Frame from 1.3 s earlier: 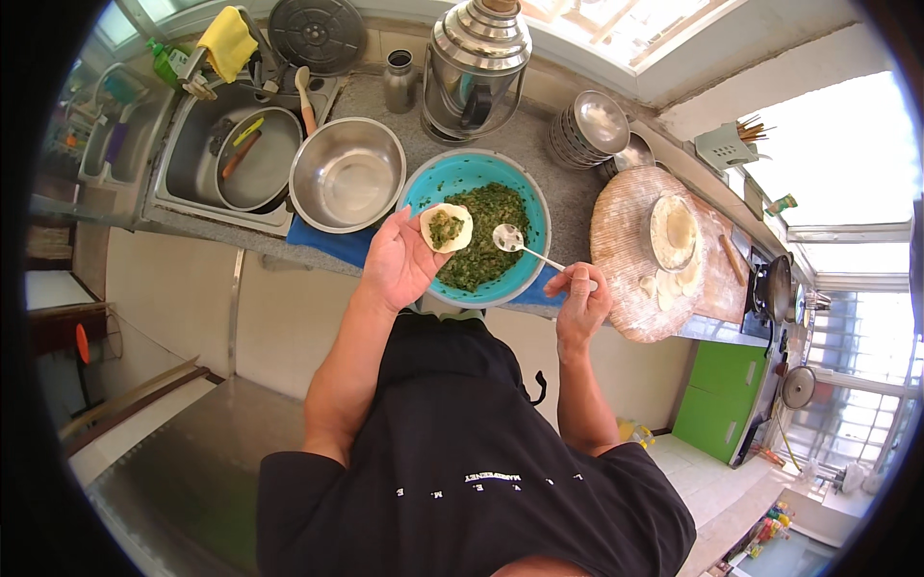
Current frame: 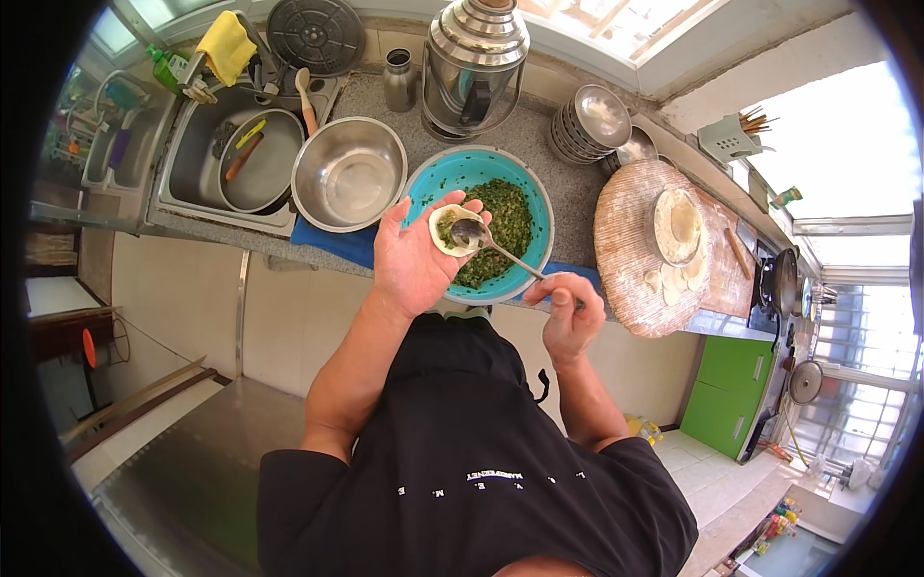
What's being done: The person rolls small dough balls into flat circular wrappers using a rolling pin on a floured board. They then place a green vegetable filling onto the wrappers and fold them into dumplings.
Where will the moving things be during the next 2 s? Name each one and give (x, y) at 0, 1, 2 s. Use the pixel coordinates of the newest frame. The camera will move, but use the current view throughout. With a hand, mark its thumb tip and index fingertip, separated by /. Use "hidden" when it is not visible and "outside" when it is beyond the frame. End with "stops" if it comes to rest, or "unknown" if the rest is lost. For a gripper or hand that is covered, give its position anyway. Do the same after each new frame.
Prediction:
left hand: (403, 197)/(460, 194) (424, 201)/(470, 205) (441, 210)/(473, 207)
right hand: (548, 286)/(541, 280) (531, 294)/(534, 292) (499, 304)/(497, 292)

